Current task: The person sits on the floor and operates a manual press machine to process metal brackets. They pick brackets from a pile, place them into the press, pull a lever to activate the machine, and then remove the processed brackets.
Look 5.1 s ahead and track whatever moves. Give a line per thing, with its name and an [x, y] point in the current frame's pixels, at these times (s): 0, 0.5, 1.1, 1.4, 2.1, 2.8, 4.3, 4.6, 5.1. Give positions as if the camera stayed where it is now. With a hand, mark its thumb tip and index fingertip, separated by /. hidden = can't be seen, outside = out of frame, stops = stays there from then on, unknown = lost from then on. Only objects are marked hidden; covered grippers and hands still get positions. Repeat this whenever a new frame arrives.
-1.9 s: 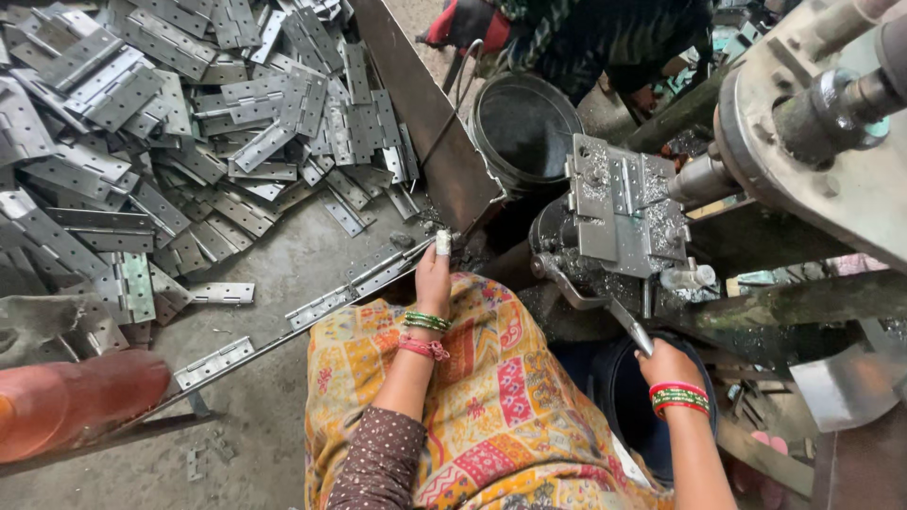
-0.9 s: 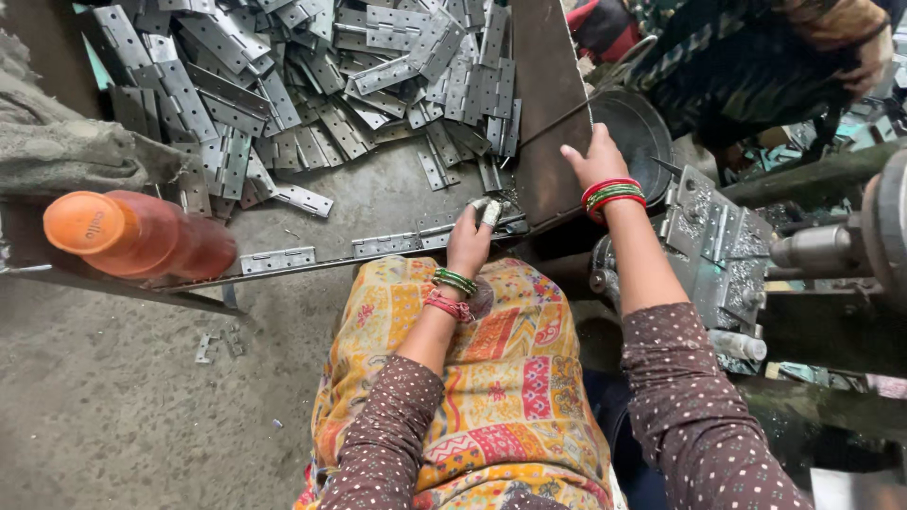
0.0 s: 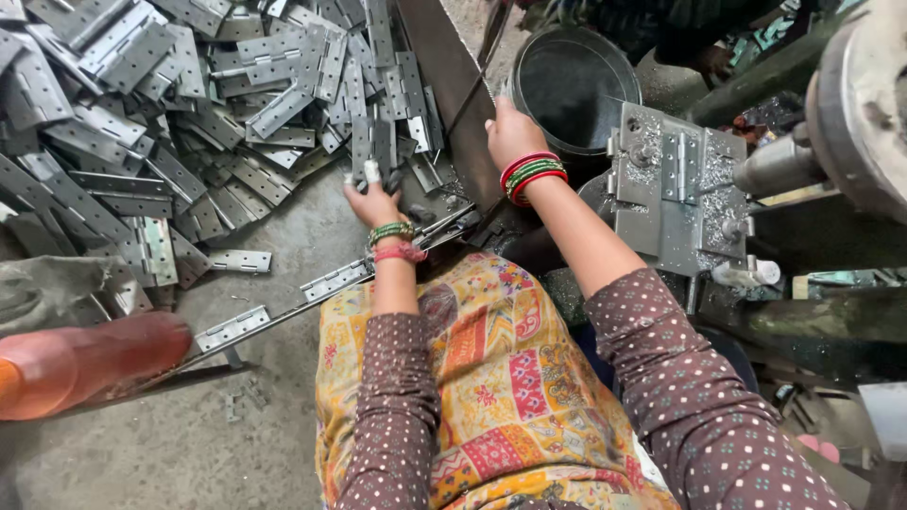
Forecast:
metal lever handle: hidden hidden hidden hidden hidden hidden [652, 342] [679, 334] [659, 312]
small stack of steel hinges: [373, 149] [365, 167] [363, 195] [363, 193] [363, 196] [364, 200] [357, 208] [389, 229] [691, 243]
left hand: [369, 168]/[359, 172] [357, 184]/[349, 179] [375, 223]/[381, 210] [371, 221]/[381, 208] [359, 223]/[361, 198] [353, 218]/[359, 197] [367, 239]/[371, 218] [404, 259]/[407, 228] [686, 290]/[706, 265]
right hand: [486, 116]/[497, 98] [485, 104]/[499, 97] [488, 111]/[500, 103] [492, 107]/[503, 97] [494, 107]/[506, 100] [495, 106]/[506, 99] [638, 278]/[650, 276] [680, 357]/[686, 362] [656, 338]/[673, 346]

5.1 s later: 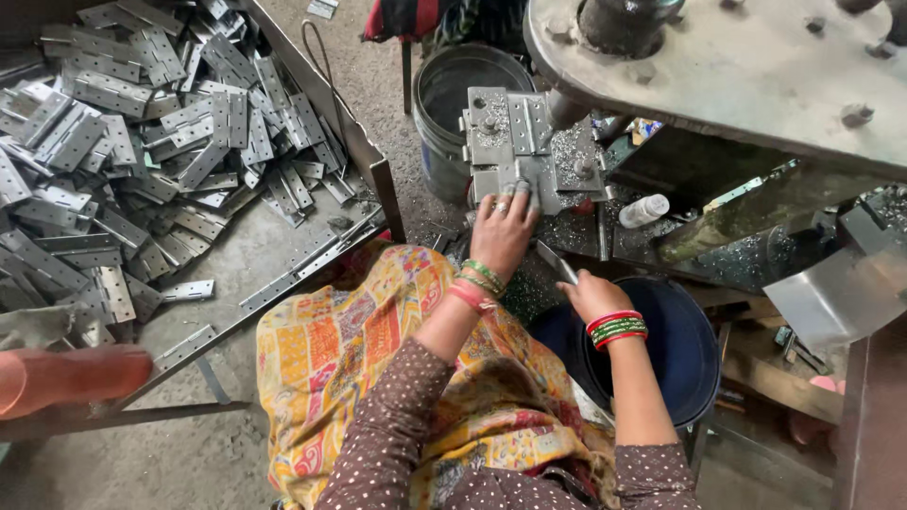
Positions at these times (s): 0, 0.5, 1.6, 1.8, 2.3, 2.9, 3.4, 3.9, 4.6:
metal lever handle: [557, 264] [554, 274] [544, 283] [551, 273] [547, 283] [549, 276] [561, 282] [556, 273] [549, 269]
steel hinge with holes: [529, 125] [529, 125] [519, 95] [515, 90] hidden hidden hidden hidden hidden
small stack of steel hinges: [519, 184] [524, 171] [525, 147] [522, 140] [522, 135] [522, 134] [537, 200] [518, 177] [529, 170]
left hand: [532, 225]/[538, 199] [525, 200]/[519, 186] [522, 187]/[518, 179] [519, 179]/[516, 170] [522, 175]/[517, 167] [525, 180]/[520, 175] [538, 211]/[538, 203] [507, 187]/[495, 157] [530, 197]/[520, 176]
right hand: [560, 287]/[583, 292] [555, 289]/[577, 294] [542, 305]/[562, 303] [554, 303]/[577, 301] [548, 305]/[571, 302] [563, 294]/[572, 297] [580, 275]/[588, 275] [573, 282]/[580, 285] [567, 285]/[576, 289]

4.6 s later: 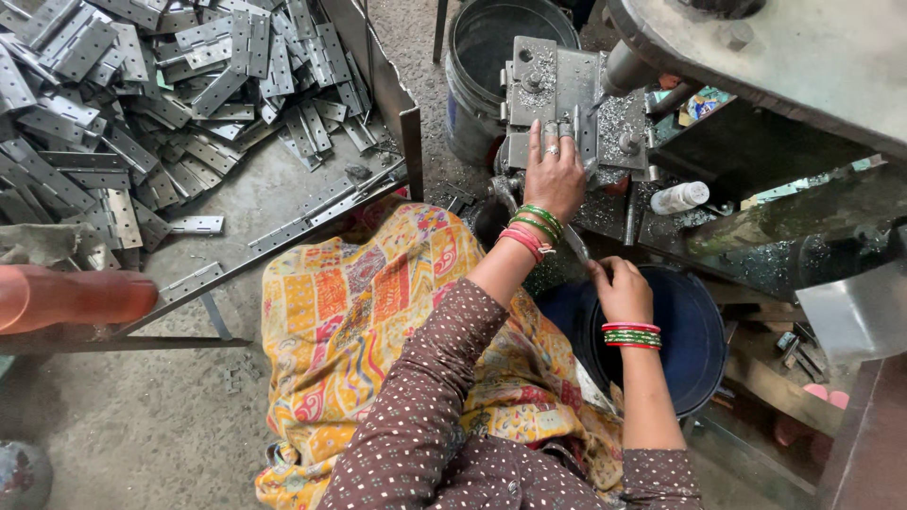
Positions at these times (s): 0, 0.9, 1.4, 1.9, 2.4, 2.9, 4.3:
metal lever handle: [577, 246] hidden hidden hidden [592, 264] [587, 261] [584, 266]
small stack of steel hinges: [575, 136] hidden hidden hidden [597, 107] [581, 104] [589, 89]
left hand: [571, 166]/[564, 141] [420, 246]/[419, 241] outside [261, 311]/[261, 297] [598, 147]/[588, 137] [576, 150]/[570, 133] [447, 195]/[435, 168]
right hand: [593, 265]/[601, 270] [512, 262]/[538, 262] unknown

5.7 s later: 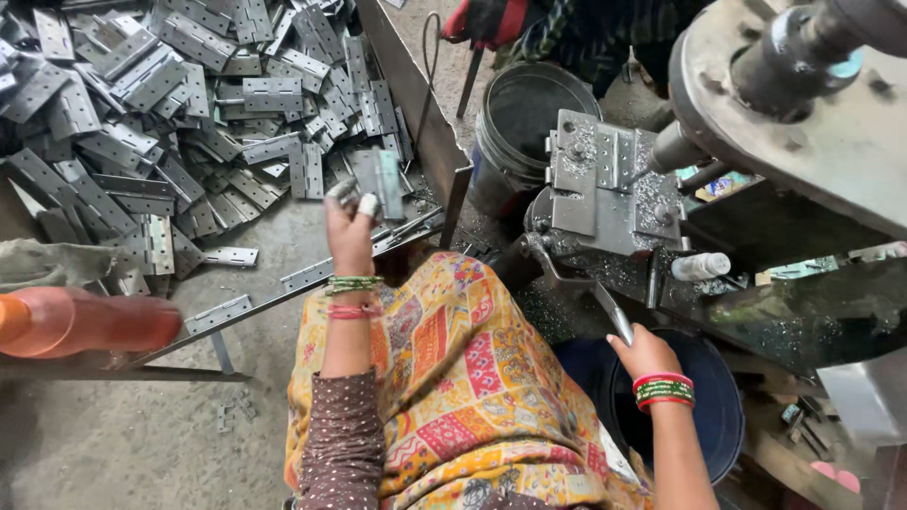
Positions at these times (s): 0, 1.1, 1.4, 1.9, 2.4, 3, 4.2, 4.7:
metal lever handle: [614, 312] [611, 306] [611, 308] [597, 323] [596, 313] [593, 318] [593, 320] [635, 320]
small stack of steel hinges: [615, 159] [615, 159] [615, 159] [617, 149] [619, 118] hidden hidden hidden
small stack of steel hinges: [377, 184] [626, 202] [624, 202] [620, 206] [626, 175] [625, 173] [631, 153] [648, 234]
left hand: [370, 199]/[355, 183] [615, 234]/[610, 219] [614, 233]/[607, 218] [613, 231]/[608, 217] [610, 228]/[606, 218] [609, 219]/[605, 213] [615, 201]/[607, 197] [622, 269]/[627, 249]
right hand: [609, 337]/[629, 340] [606, 332]/[629, 336] [605, 332]/[627, 336] [589, 339]/[606, 344] [587, 337]/[602, 339] [583, 343]/[598, 345] [584, 338]/[599, 341] [653, 311]/[665, 310]

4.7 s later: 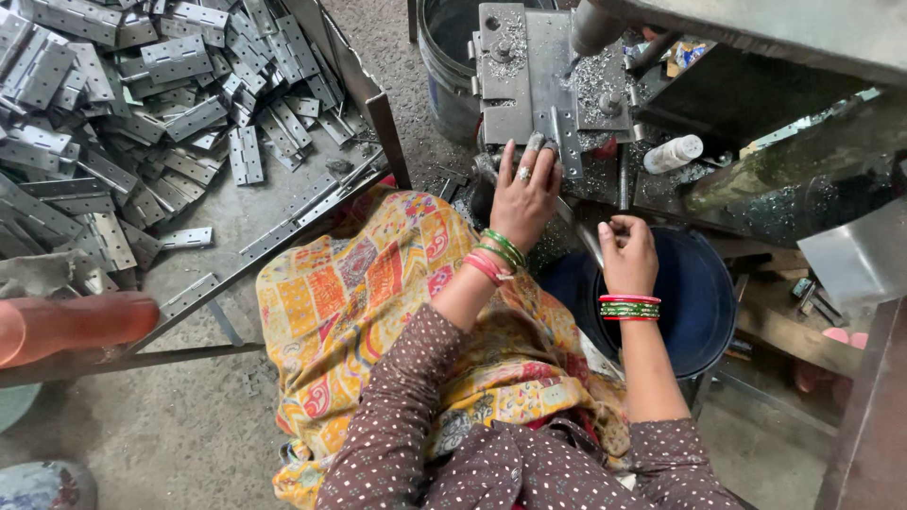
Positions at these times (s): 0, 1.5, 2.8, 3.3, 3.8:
metal lever handle: [584, 238] [557, 242] stops
small stack of steel hinges: [561, 142] [542, 108] [540, 74] [536, 57] [529, 56]
left hand: [551, 187]/[553, 163] [542, 134]/[531, 110] [535, 117]/[530, 103] [536, 113]/[532, 102] [453, 156]/[455, 124]
right hand: [600, 225]/[615, 221] [553, 261]/[572, 260] stops

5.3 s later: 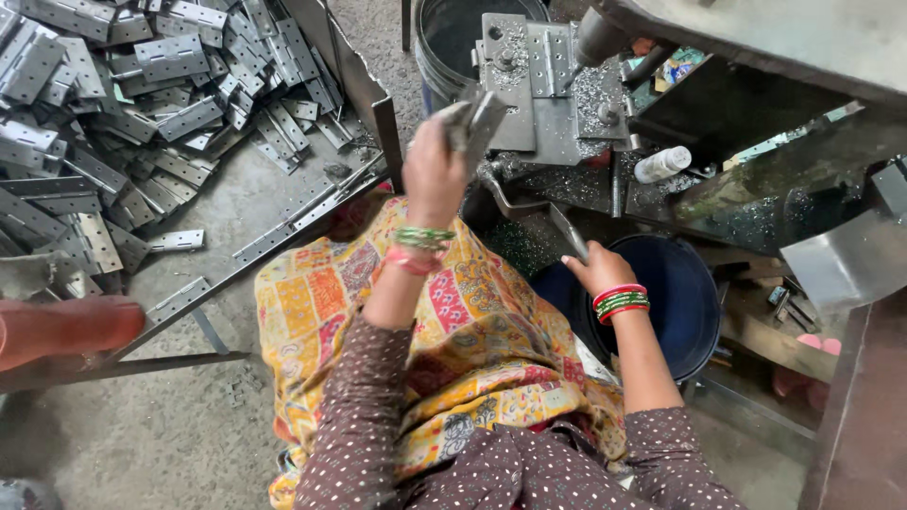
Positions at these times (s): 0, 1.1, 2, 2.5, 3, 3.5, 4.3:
metal lever handle: [568, 234] [566, 230] [562, 231] [559, 246] [552, 245] [553, 246] [572, 234]
small stack of steel hinges: [550, 62] [550, 62] [536, 40] [537, 45] hidden hidden hidden
small stack of steel hinges: [478, 127] [544, 124] [542, 100] [545, 106] [544, 81] [542, 67] [578, 144]
left hand: [457, 131]/[458, 111] [544, 143]/[533, 122] [541, 130]/[534, 108] [541, 134]/[535, 128] [536, 134]/[532, 123] [542, 112]/[534, 106] [571, 161]/[576, 140]
right hand: [565, 259]/[589, 260] [560, 258]/[587, 251] [563, 261]/[587, 259] [560, 267]/[582, 260] [550, 270]/[569, 260] [547, 264]/[564, 261] [569, 255]/[591, 249]

